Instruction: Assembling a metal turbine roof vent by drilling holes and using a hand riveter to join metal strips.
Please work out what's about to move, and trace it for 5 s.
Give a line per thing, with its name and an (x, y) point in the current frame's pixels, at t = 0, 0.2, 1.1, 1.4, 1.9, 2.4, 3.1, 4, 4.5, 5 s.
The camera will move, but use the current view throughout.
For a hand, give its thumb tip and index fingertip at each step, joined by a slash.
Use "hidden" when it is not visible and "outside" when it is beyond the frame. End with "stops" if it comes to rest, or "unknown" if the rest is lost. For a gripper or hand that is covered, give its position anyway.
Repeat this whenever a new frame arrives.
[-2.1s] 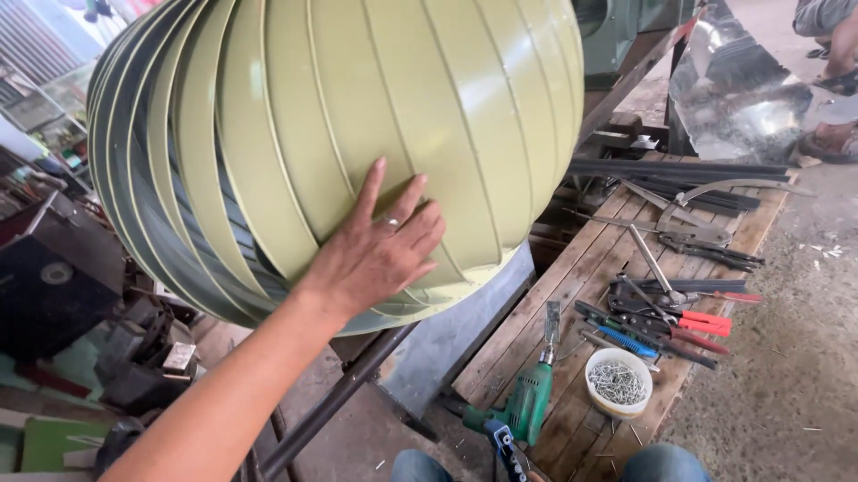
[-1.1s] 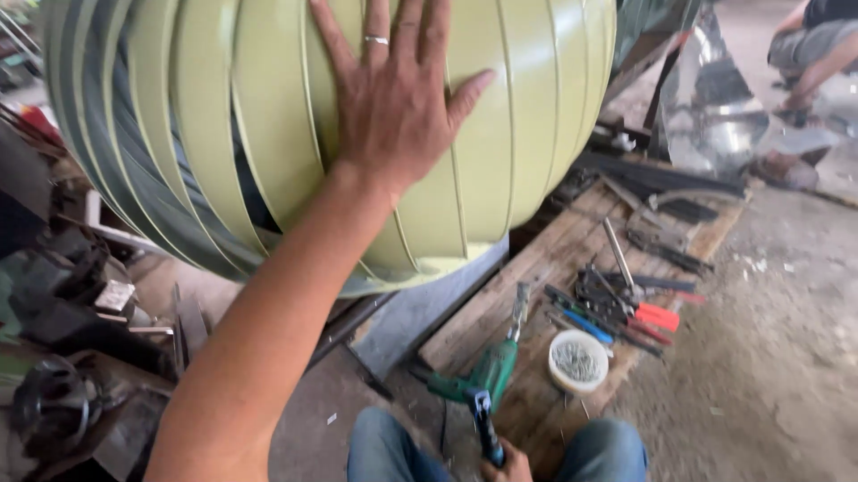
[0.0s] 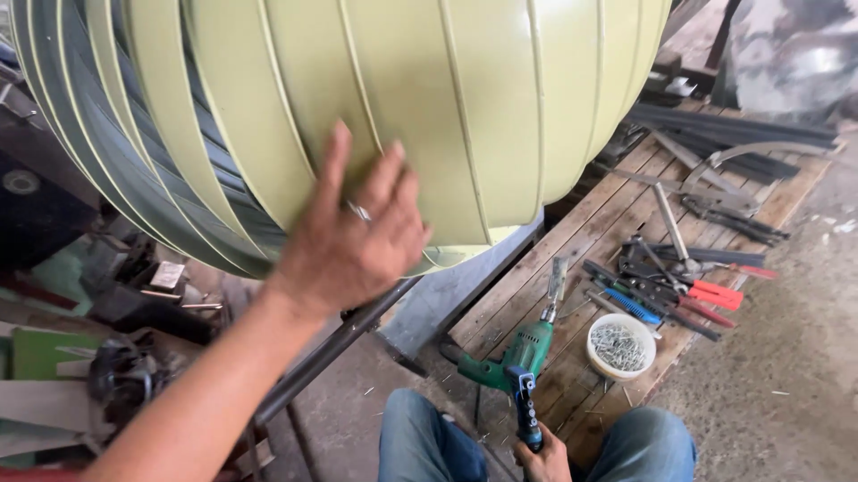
olive-green metal turbine vent: (342, 107) (375, 113) (393, 223) stops
blue hand riveter: (526, 404) (542, 402) (499, 398) (539, 435) (532, 410) (525, 406) (518, 395) (515, 390) (531, 382) (592, 342)
small silver rivet: hidden hidden hidden hidden hidden (639, 344) (604, 349) (547, 353) (565, 337) (577, 286)
left hand: (425, 229)/(400, 207) (475, 242)/(465, 218) (504, 463)/(494, 429) (505, 465)/(487, 447) (510, 445)/(491, 434) (511, 443)/(489, 439) (514, 434)/(489, 429) (508, 428)/(485, 423) (522, 422)/(499, 422) (582, 377)/(558, 381)
right hand: (518, 442)/(520, 431) (530, 432)/(532, 427) (501, 443)/(499, 424) (583, 411)/(581, 394) (613, 356)/(612, 354) (625, 341)/(632, 337) (611, 364)/(613, 350) (551, 365)/(550, 353) (529, 407)/(535, 386) (594, 391)/(608, 385)

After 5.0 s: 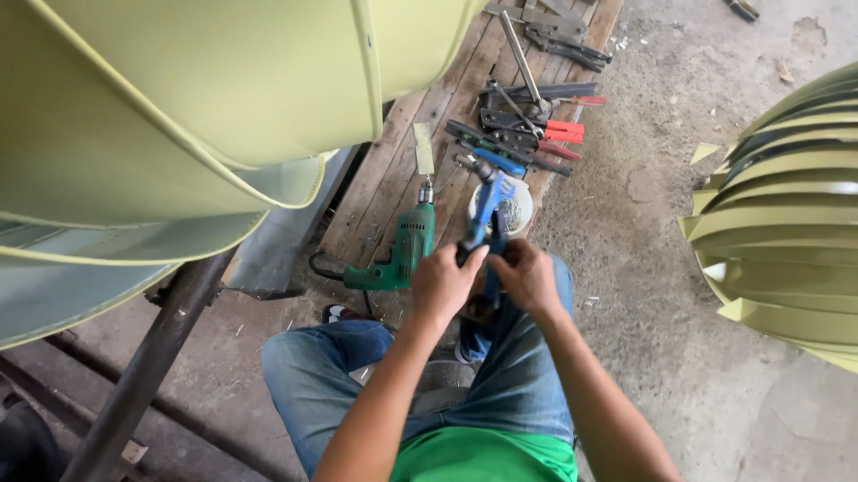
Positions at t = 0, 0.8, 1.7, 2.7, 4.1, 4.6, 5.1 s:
olive-green metal turbine vent: (188, 120) (241, 85) (229, 95) (240, 139) (134, 142) (150, 134) (150, 134)
blue hand riveter: (488, 214) (491, 195) stops
green electric drill: (410, 246) (410, 246) (410, 246) (410, 246) (410, 246) (416, 233) (392, 275)
left hand: (485, 252)/(461, 262) outside outside (274, 242)/(296, 231) (302, 148)/(294, 145) (439, 235)/(397, 220) (403, 261)/(363, 257)
right hand: (493, 260)/(502, 250) (441, 68)/(412, 67) (360, 51)/(342, 36) (357, 138)/(320, 154) (393, 246)/(440, 213) (421, 270)/(434, 248) (392, 326)/(416, 265)

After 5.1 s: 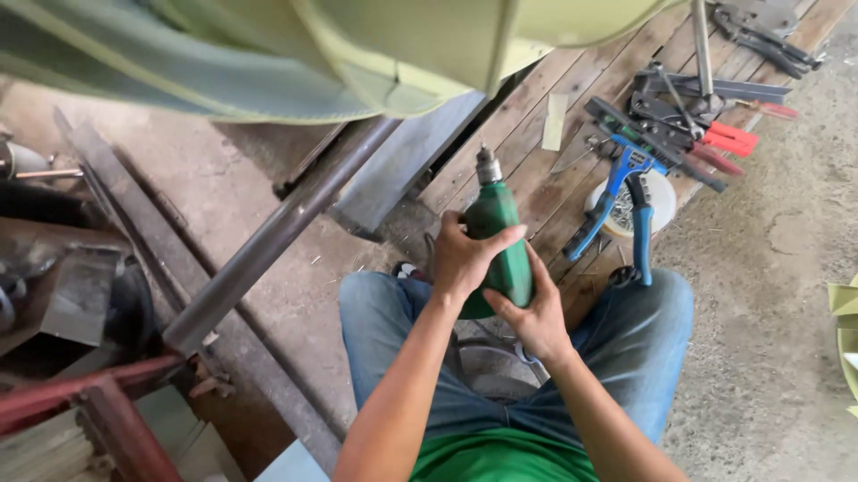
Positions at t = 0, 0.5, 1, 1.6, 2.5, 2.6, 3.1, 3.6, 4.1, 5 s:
olive-green metal turbine vent: (308, 47) (308, 47) (307, 13) (332, 13) (338, 23) (322, 12) outside stops
blue hand riveter: (623, 194) (623, 194) (623, 194) (623, 194) (623, 194) (623, 194) (623, 194) (615, 194) (601, 182) (500, 140)
green electric drill: (499, 244) (541, 230) (535, 210) (532, 224) (533, 221) (528, 194) (548, 232) (519, 218) (544, 168) (543, 168)
left hand: (520, 231)/(471, 219) (467, 133)/(467, 143) (438, 90)/(423, 82) (436, 116)/(428, 118) (422, 132)/(408, 130) (420, 132)/(411, 135) (494, 164)/(493, 155) (540, 188)/(514, 196) (582, 165)/(546, 150) (530, 142)/(509, 124)
right hand: (490, 295)/(526, 240) (525, 280)/(572, 218) (518, 270)/(565, 210) (512, 267)/(564, 210) (514, 253)/(563, 195) (511, 246)/(559, 186) (531, 274)/(562, 236) (618, 210)/(644, 199) (603, 208)/(623, 196) (490, 188)/(512, 165)

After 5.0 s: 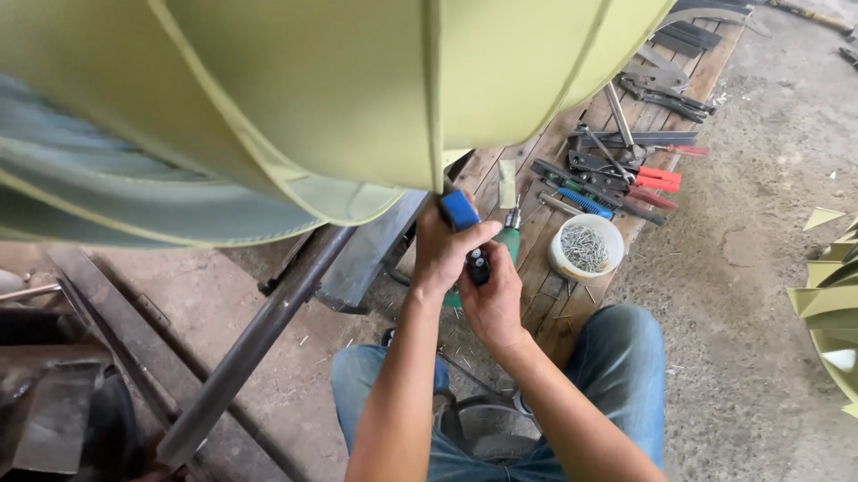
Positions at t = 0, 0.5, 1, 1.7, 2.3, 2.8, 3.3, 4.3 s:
blue hand riveter: (464, 228) (461, 235) (464, 244) (468, 231) (466, 242) (459, 228) (510, 308) (558, 316)
left hand: (492, 225)/(471, 208) (484, 233)/(460, 199) (473, 214)/(434, 189) (472, 211)/(439, 193) (468, 204)/(449, 195) (466, 200)/(440, 185) (515, 336)/(509, 306) (540, 369)/(508, 359)
right hand: (463, 264)/(480, 241) (468, 268)/(476, 256) (474, 274)/(481, 262) (474, 271)/(483, 219) (473, 274)/(483, 216) (452, 246)/(456, 205) (500, 349)/(493, 327) (576, 338)/(534, 355)

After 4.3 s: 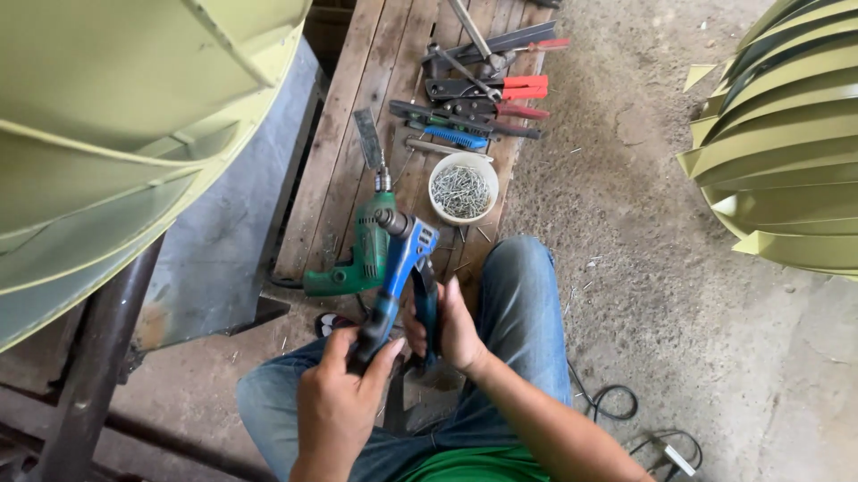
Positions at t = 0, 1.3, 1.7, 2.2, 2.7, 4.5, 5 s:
olive-green metal turbine vent: (121, 134) (121, 134) (121, 134) (121, 134) (121, 134) (188, 99) (153, 132)
blue hand riveter: (405, 274) (314, 313) (296, 333) (354, 281) (449, 182) (457, 147) (457, 147)
small silver rivet: hidden (370, 237) (363, 239) (349, 179) hidden hidden hidden
left hand: (400, 335)/(371, 334) (352, 336)/(321, 338) (341, 347)/(309, 345) (373, 327)/(350, 328) (429, 223)/(414, 217) (201, 132)/(229, 118) (183, 143)/(199, 109)
right hand: (447, 283)/(412, 313) (389, 228)/(391, 226) (365, 246)/(376, 241) (387, 299)/(385, 253) (484, 192)/(499, 178) (296, 43)/(277, 50) unknown

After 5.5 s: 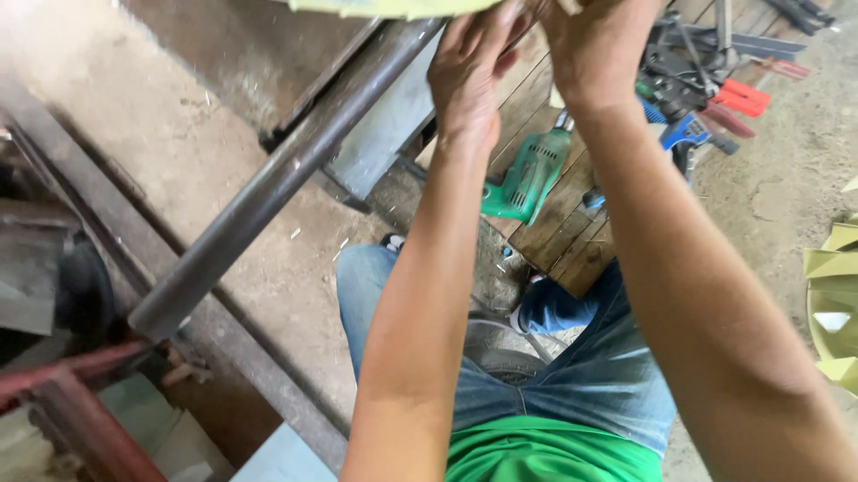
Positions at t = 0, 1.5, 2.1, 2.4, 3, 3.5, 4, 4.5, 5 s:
olive-green metal turbine vent: (395, 7) outside outside outside outside outside outside outside outside
blue hand riveter: (681, 139) (681, 139) (681, 139) (681, 139) (681, 139) (681, 139) (681, 139) (681, 139) (652, 168)
green electric drill: (532, 175) (626, 181) (623, 161) (619, 160) (621, 149) (617, 147) (600, 155) (536, 195) (533, 174)
left hand: (500, 12)/outside (516, 18)/(501, 20) (500, 2)/outside (490, 23)/(472, 18) (462, 45)/(451, 56) (479, 34)/(466, 34) (475, 12)/(461, 13) (567, 158)/(535, 161) (553, 178)/(511, 154)
right hand: outside (604, 229)/(640, 175) (592, 211)/(636, 158) (584, 207)/(635, 152) (579, 206)/(634, 145) (576, 200)/(634, 138) (569, 217)/(625, 156) (604, 224)/(611, 206) (646, 191)/(672, 179)

